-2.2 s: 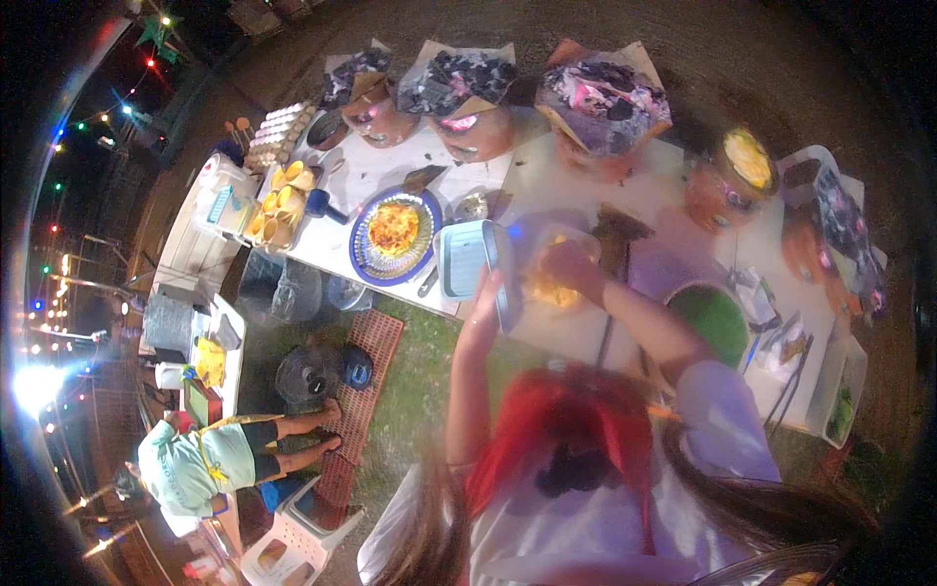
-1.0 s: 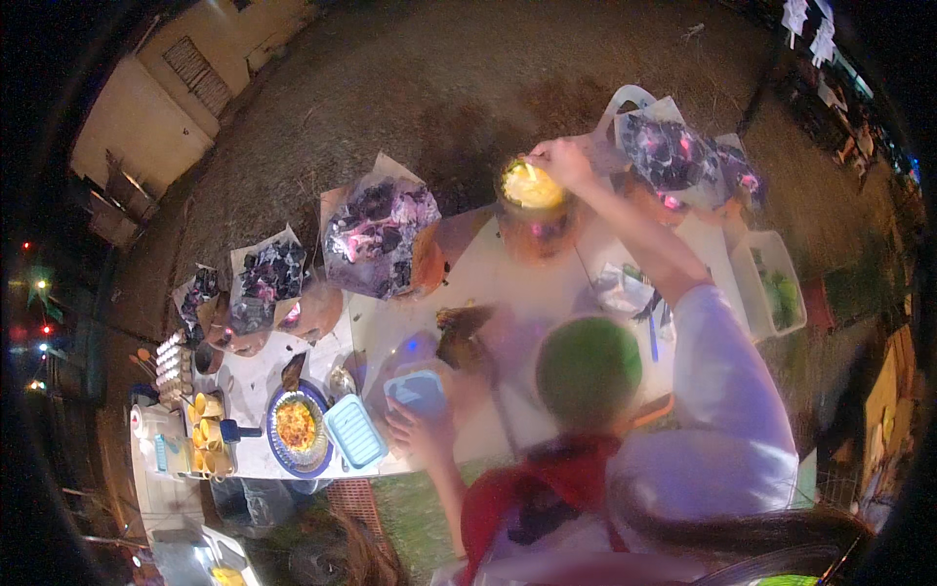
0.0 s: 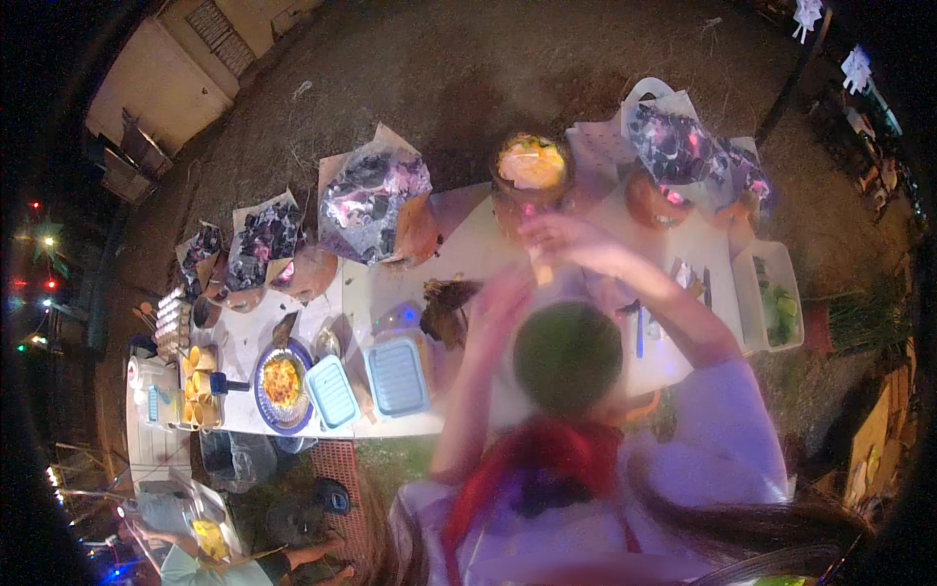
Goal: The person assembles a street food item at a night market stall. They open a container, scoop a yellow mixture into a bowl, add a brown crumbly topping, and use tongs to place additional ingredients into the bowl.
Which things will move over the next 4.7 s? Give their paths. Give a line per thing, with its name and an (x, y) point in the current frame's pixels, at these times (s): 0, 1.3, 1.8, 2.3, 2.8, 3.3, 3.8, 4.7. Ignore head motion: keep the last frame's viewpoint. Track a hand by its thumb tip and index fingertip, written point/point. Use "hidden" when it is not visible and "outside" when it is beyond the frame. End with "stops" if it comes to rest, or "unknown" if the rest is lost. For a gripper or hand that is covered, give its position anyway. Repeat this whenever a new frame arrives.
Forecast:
bunch of pale yellow cheese strips: (542, 270) (498, 294) (514, 282) (503, 275) (445, 320) (442, 333) (467, 321) (511, 303)
left hand: (510, 283)/(511, 264) (504, 302)/(508, 297) (513, 290)/(516, 281) (510, 283)/(514, 277) (450, 326)/(456, 321) (449, 339)/(456, 333) (471, 330)/(478, 326) (510, 312)/(509, 303)
right hand: (538, 256)/(523, 233) (551, 157)/(547, 152) (531, 257)/(518, 248) (538, 226)/(536, 222) (547, 269)/(544, 265) (543, 269)/(548, 269) (535, 160)/(541, 157) (521, 300)/(509, 287)

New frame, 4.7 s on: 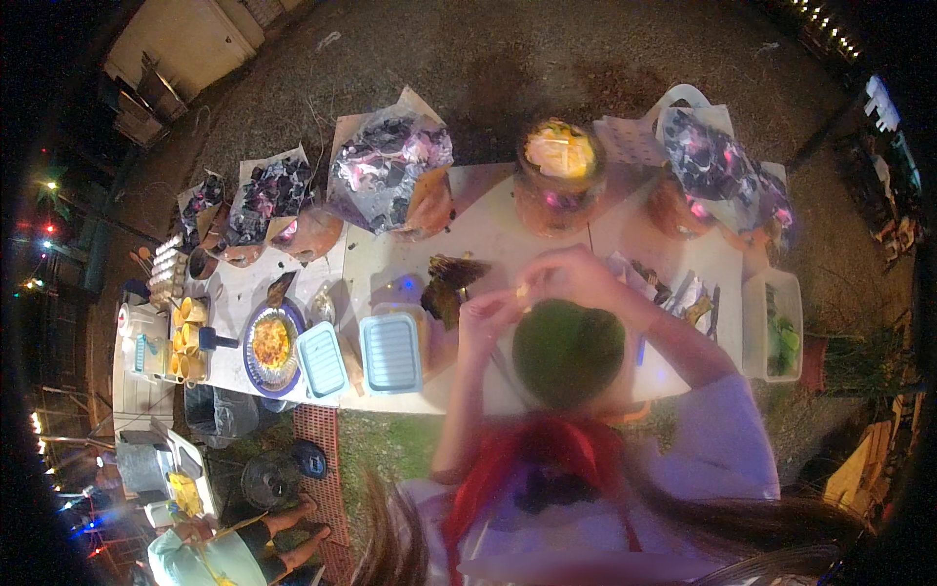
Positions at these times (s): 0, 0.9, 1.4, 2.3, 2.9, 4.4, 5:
light blue ribbed lid: (389, 353) (389, 353) (389, 353) (386, 358) (379, 358) (326, 412) (326, 412)
light blue ribbed lid: (321, 359) (321, 359) (321, 359) (321, 359) (321, 359) (304, 322) (342, 298)
clear tub of brown topping: hidden hidden hidden (326, 367) (326, 367) (311, 334) (388, 336)
bunch of pale yellow cheese strips: (521, 293) (548, 157) (558, 153) hidden hidden hidden hidden
left hand: (518, 301)/(518, 292) (461, 314)/(468, 312) (487, 308)/(491, 304) (367, 374)/(365, 369) (379, 340)/(377, 337) (348, 348)/(282, 313) (369, 329)/(326, 282)
right hand: (532, 293)/(521, 277) (542, 151)/(547, 146) (532, 241)/(524, 229) (422, 307)/(426, 299) (421, 363)/(440, 364) (429, 348)/(440, 345) (455, 337)/(458, 336)

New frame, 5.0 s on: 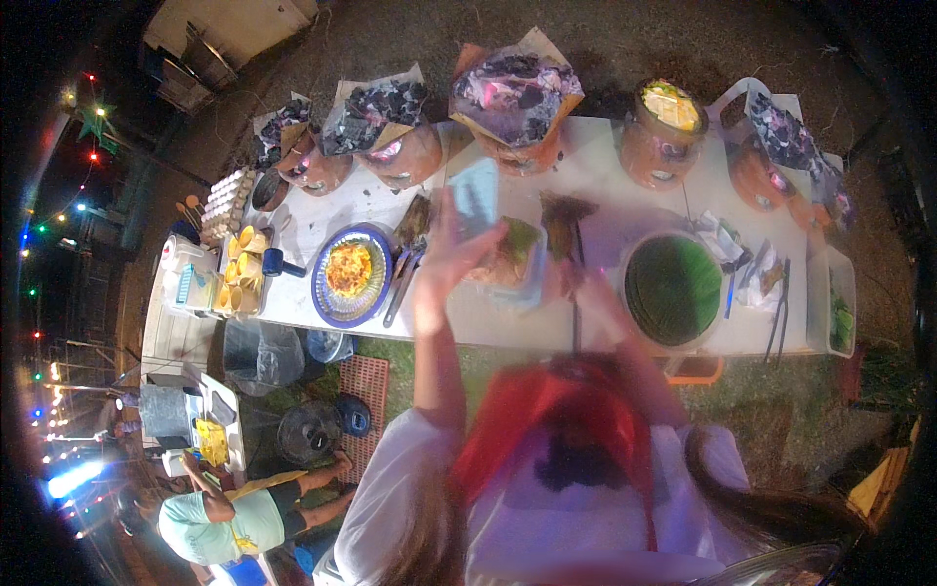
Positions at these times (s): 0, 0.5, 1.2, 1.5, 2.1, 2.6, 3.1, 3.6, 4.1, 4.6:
light blue ribbed lid: (473, 201) (428, 286) (434, 302) stops
clear tub of brown topping: (502, 256) (497, 246) (502, 249) (502, 249) (502, 249) (502, 249) (502, 249) (502, 249) (481, 242) (487, 235)
round brown topping slice: hidden hidden hidden (510, 238) (526, 214) (592, 229) (556, 221) hidden hidden hidden
left hand: (504, 233)/(447, 190) (460, 299)/(405, 283) (509, 248)/(516, 235) (513, 261)/(518, 248) (511, 216)/(507, 210) (527, 280)/(527, 258) (447, 216)/(445, 195) (529, 302)/(443, 278) (488, 284)/(411, 264) (461, 284)/(420, 239)
right hand: (563, 271)/(561, 273) (519, 238)/(536, 224) (584, 249)/(593, 246) (586, 254)/(595, 245) (534, 224)/(533, 205) (596, 231)/(593, 222) (559, 225)/(557, 207) (508, 206)/(508, 179) (534, 222)/(532, 214) (532, 251)/(546, 222)

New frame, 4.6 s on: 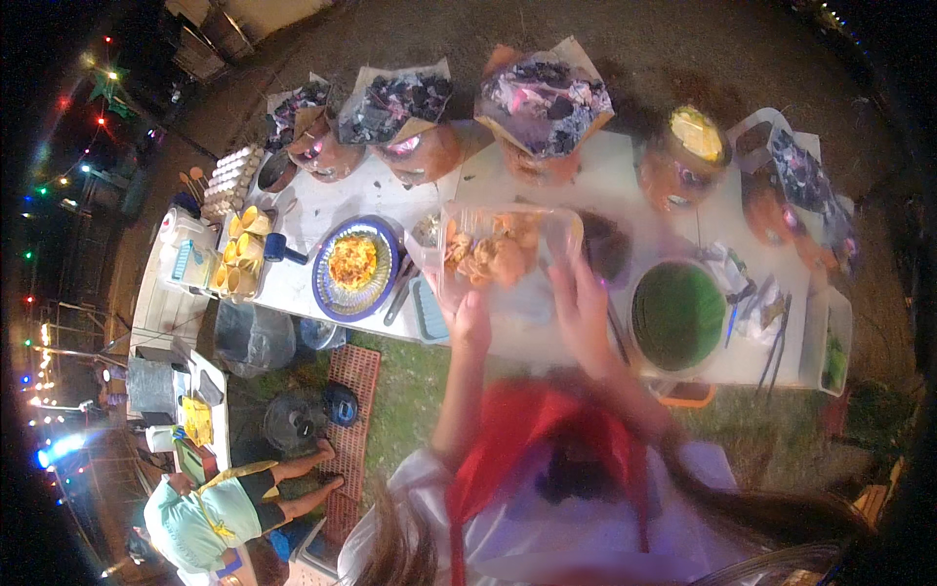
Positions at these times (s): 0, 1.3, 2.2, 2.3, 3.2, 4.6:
clear tub of brown topping: (505, 248) (523, 258) (528, 266) (528, 266) (498, 266) (517, 260)
crumbly brown topping piece: hidden (514, 265) (531, 277) (531, 277) (537, 247) (693, 105)
left hand: (476, 297)/(434, 242) (499, 293)/(415, 259) (500, 292)/(436, 258) (499, 292)/(437, 258) (470, 292)/(467, 282) (691, 108)/(685, 104)
right hand: (549, 269)/(565, 240) (522, 291)/(512, 254) (542, 309)/(517, 272) (543, 307)/(519, 270) (559, 242)/(539, 227) (704, 113)/(697, 111)

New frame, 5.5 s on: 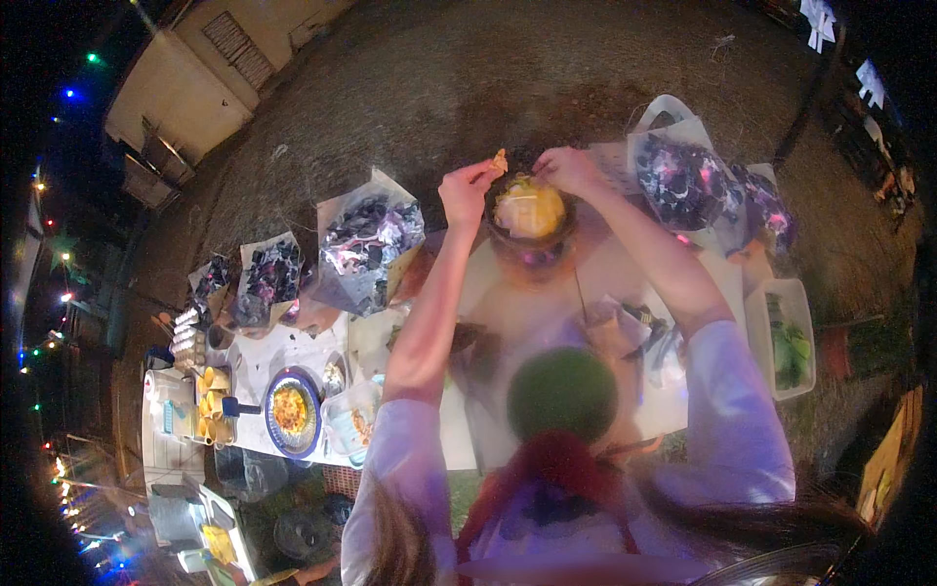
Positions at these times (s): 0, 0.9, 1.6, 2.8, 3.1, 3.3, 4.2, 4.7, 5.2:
crumbly brown topping piece: (501, 160) (508, 166) (521, 177) (503, 191) (502, 191) (504, 190) (518, 187) hidden hidden
left hand: (492, 173)/(489, 166) (503, 180)/(506, 172) (516, 192)/(512, 179) (501, 193)/(492, 187) (502, 193)/(493, 187) (503, 192)/(493, 185) (521, 194)/(514, 188) (501, 189)/(495, 177) (333, 457)/(322, 442)
right hand: (547, 178)/(541, 170) (514, 176)/(517, 167) (520, 185)/(520, 187) (535, 207)/(533, 199) (535, 208)/(532, 201) (542, 203)/(536, 195) (573, 192)/(571, 188) (570, 215)/(565, 204) (373, 403)/(360, 390)

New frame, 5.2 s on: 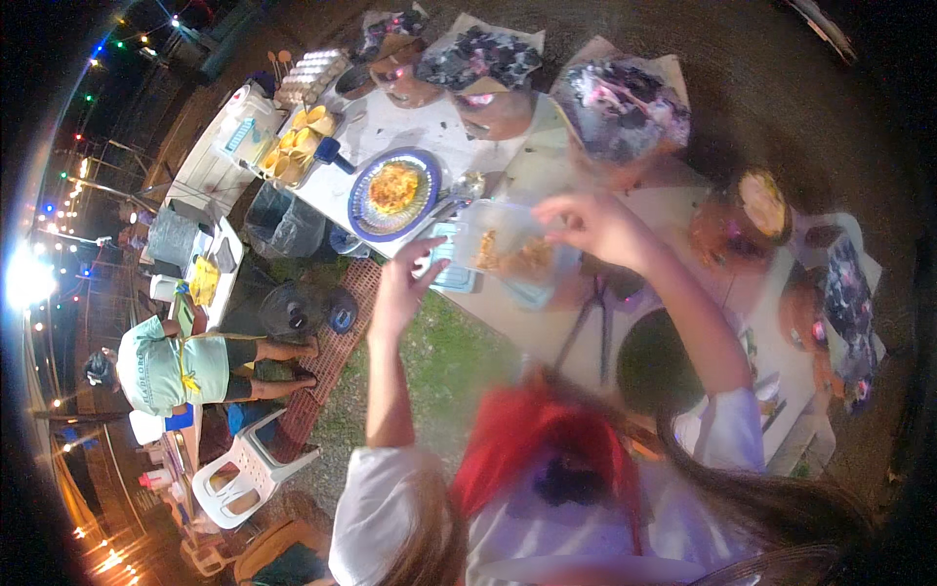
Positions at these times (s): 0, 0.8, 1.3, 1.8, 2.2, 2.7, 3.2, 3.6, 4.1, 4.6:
clear tub of brown topping: (508, 243) (523, 247) (522, 251) (527, 248) (526, 251) (516, 254) (507, 245) (502, 244) stops
left hand: (448, 261)/(445, 238) (475, 265)/(463, 240) (475, 263)/(462, 238) (473, 262)/(461, 240) (470, 264)/(461, 244) (463, 266)/(456, 246) (449, 266)/(445, 247) (445, 269)/(444, 252) (424, 257)/(431, 246) (424, 279)/(428, 259)
right hand: (554, 239)/(545, 217) (502, 243)/(498, 247) (495, 260)/(498, 250) (520, 262)/(512, 239) (537, 267)/(517, 257) (532, 263)/(532, 257) (746, 173)/(751, 168) (758, 191)/(764, 190) (869, 226)/(871, 229) (901, 267)/(901, 259)

